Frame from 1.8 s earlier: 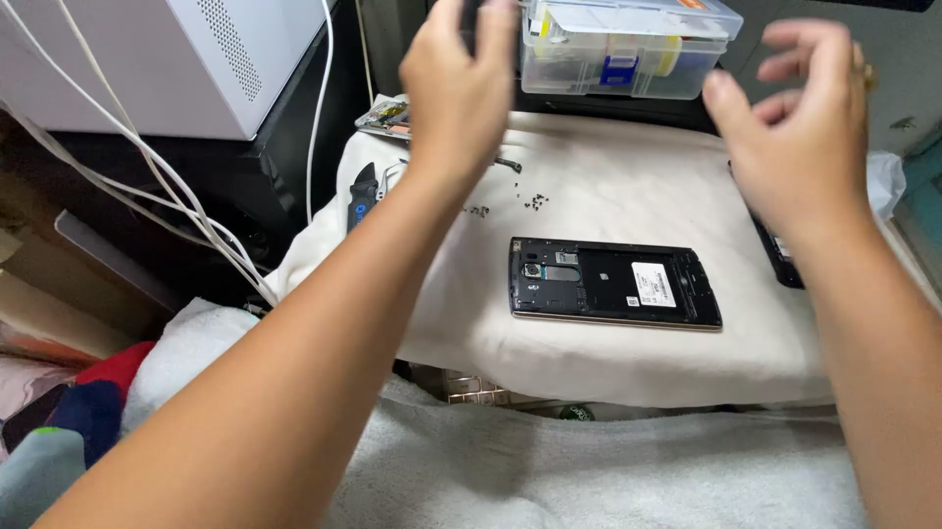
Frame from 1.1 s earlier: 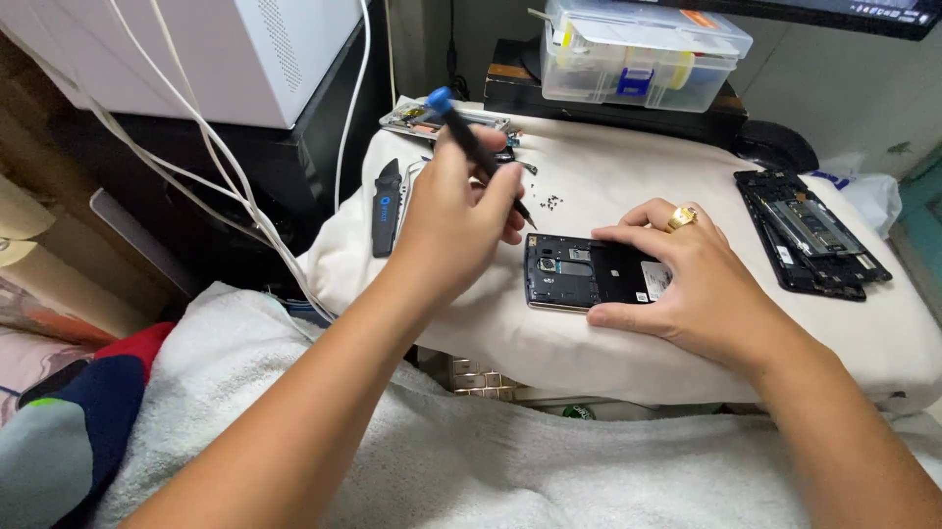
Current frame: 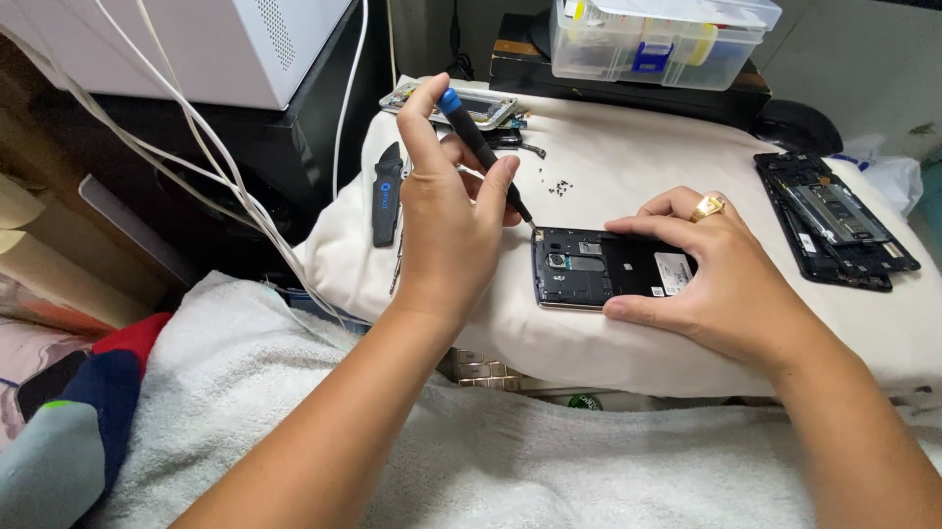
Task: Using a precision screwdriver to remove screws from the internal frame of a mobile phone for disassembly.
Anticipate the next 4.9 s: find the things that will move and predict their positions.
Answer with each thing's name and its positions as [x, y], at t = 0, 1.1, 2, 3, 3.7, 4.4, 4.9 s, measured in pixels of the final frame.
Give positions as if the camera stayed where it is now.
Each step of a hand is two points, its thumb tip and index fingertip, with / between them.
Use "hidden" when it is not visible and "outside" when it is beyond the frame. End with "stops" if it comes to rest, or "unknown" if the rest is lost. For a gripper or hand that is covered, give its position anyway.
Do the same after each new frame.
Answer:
black precision screwdriver with blue cap: [484, 153] [541, 146] [561, 150] [559, 99] [604, 67] [577, 112] [626, 103]
left hand: [510, 161]/[449, 88] [535, 164]/[546, 69] [576, 170]/[573, 88] [511, 75]/[458, 57] [539, 40]/[480, 2] [537, 91]/[478, 43] [572, 75]/[502, 32]
right hand: [608, 311]/[604, 235] [608, 310]/[604, 236] [608, 309]/[604, 234] [607, 307]/[604, 231] [607, 307]/[604, 231] [698, 199]/[681, 192] [693, 203]/[684, 221]

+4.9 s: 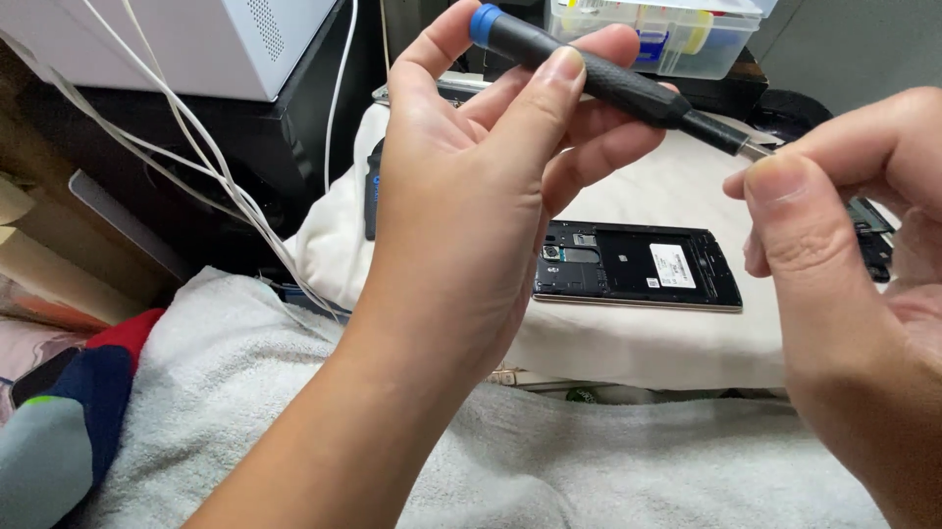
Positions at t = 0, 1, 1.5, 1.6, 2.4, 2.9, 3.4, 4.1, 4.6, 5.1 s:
black precision screwdriver with blue cap: [618, 88] [523, 135] [524, 134] [525, 133] [433, 95] [433, 103] [448, 103] [444, 104] [486, 145] [522, 154]
left hand: [561, 57]/[492, 17] [523, 147]/[517, 56] [524, 144]/[518, 57] [527, 145]/[518, 57] [433, 92]/[397, 18] [431, 98]/[396, 26] [450, 101]/[415, 25] [445, 98]/[408, 25] [482, 134]/[442, 87] [520, 137]/[481, 95]
right hand: [687, 191]/[678, 209] [595, 305]/[601, 223] stops

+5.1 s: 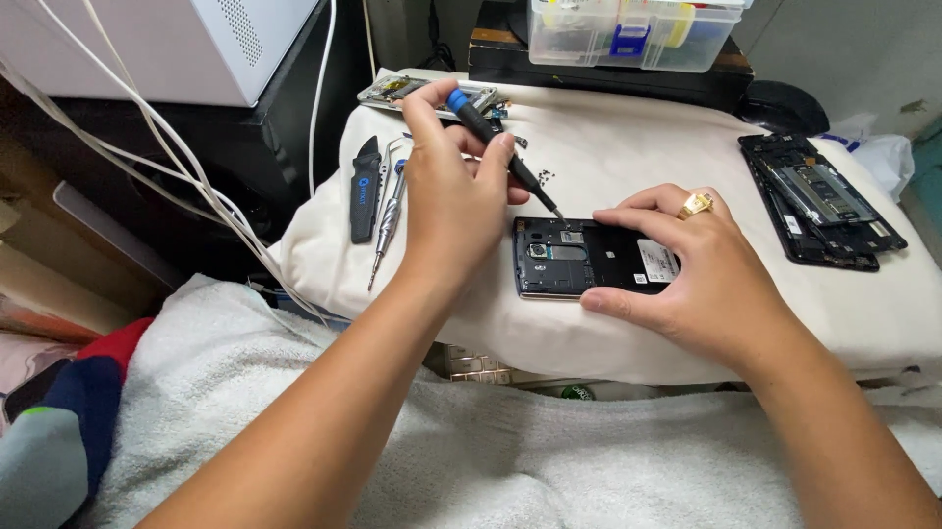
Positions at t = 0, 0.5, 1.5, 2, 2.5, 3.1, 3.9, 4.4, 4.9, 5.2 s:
black precision screwdriver with blue cap: [506, 154] [523, 156] [617, 138] [610, 134] [612, 135] [613, 133] [608, 138] [470, 158] [476, 161] [444, 146]
black phone with white label, back cover off: [606, 260] [608, 261] [610, 260] [611, 260] [612, 260] [611, 259] [612, 259] [609, 254] [642, 296] [616, 270]
left hand: [503, 138]/[463, 96] [519, 137]/[483, 95] [609, 153]/[652, 66] [612, 149]/[641, 61] [628, 159]/[643, 64] [603, 153]/[638, 60] [612, 167]/[635, 60] [462, 130]/[423, 89] [465, 136]/[426, 96] [439, 134]/[383, 92]
right hand: [584, 303]/[590, 221] [584, 303]/[590, 222] [582, 303]/[588, 226] [583, 301]/[586, 225] [582, 302]/[587, 220] [583, 299]/[591, 224] [584, 300]/[593, 224] [587, 296]/[608, 207] [632, 260]/[643, 173] [633, 234]/[651, 188]

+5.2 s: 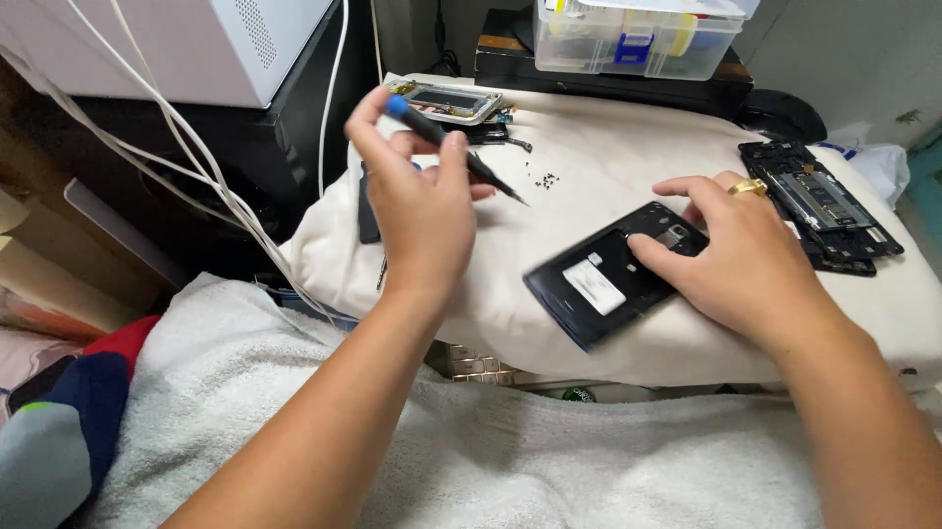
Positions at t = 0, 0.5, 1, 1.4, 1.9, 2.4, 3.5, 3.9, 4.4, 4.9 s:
black precision screwdriver with blue cap: [455, 150] [423, 147] [427, 147] [430, 147] [463, 148] [476, 154] [478, 154] [475, 154] [501, 156] [507, 161]
left hand: [451, 138]/[396, 97] [418, 148]/[366, 96] [419, 154]/[371, 92] [419, 157]/[374, 94] [458, 134]/[401, 89] [478, 141]/[425, 94] [476, 141]/[427, 93] [474, 144]/[425, 98] [505, 147]/[450, 103] [513, 152]/[463, 106]
right hand: [637, 238]/[654, 195] [637, 234]/[651, 215] [637, 237]/[644, 214] [637, 236]/[644, 213] [554, 231]/[562, 197] [542, 223]/[543, 218] [553, 222]/[560, 224] [588, 217]/[595, 219] [597, 214]/[603, 213] [572, 228]/[580, 228]

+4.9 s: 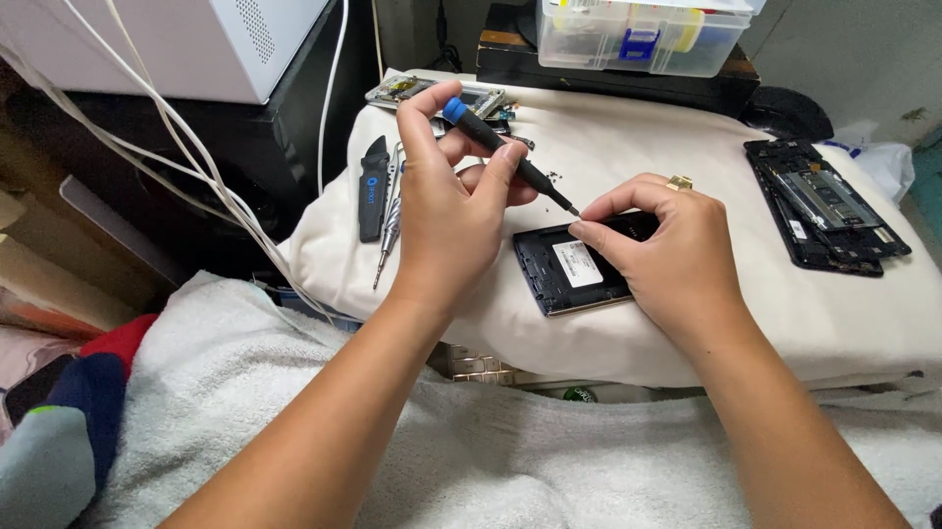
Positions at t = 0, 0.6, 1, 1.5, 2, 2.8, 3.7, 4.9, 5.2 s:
black precision screwdriver with blue cap: [509, 157] [511, 156] [512, 140] [596, 135] [630, 134] [651, 130] [644, 133] [580, 98] [507, 120]
left hand: [515, 148]/[464, 101] [512, 146]/[460, 97] [522, 132]/[466, 70] [604, 139]/[585, 51] [639, 156]/[654, 52] [655, 136]/[684, 51] [652, 154]/[678, 62] [591, 108]/[571, 20] [513, 121]/[485, 41]
right hand: [575, 226]/[583, 225] [633, 225]/[663, 185] [628, 253]/[631, 216] [622, 257]/[623, 218] [621, 258]/[623, 219] [622, 258]/[622, 224] [613, 238]/[628, 227] stops

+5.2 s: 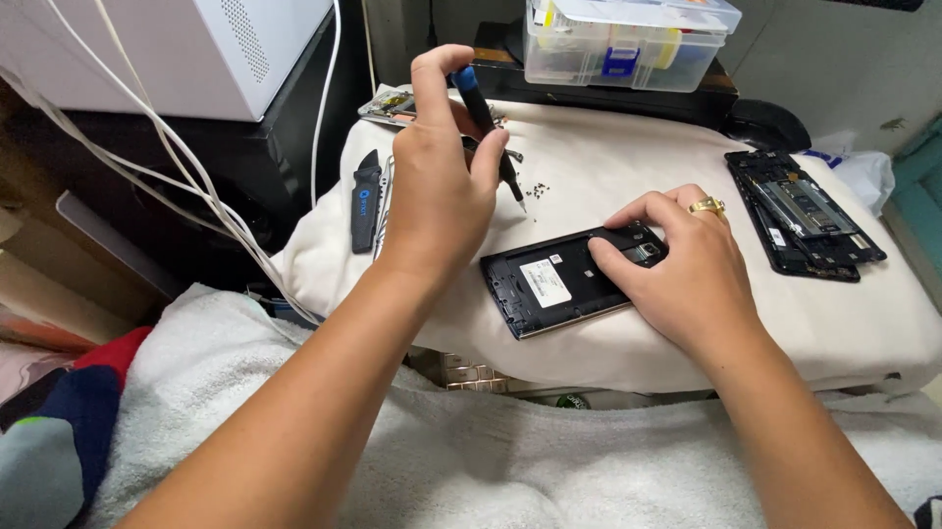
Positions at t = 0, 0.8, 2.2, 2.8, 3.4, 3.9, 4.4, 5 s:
black precision screwdriver with blue cap: [492, 137] [455, 168] [530, 175] [516, 172] [521, 169] [526, 168] [521, 169] [426, 124]
left hand: [498, 138]/[469, 63] [448, 157]/[407, 106] [525, 191]/[559, 106] [528, 187]/[521, 102] [504, 171]/[532, 96] [511, 177]/[536, 100] [516, 177]/[531, 98] [427, 125]/[392, 44]

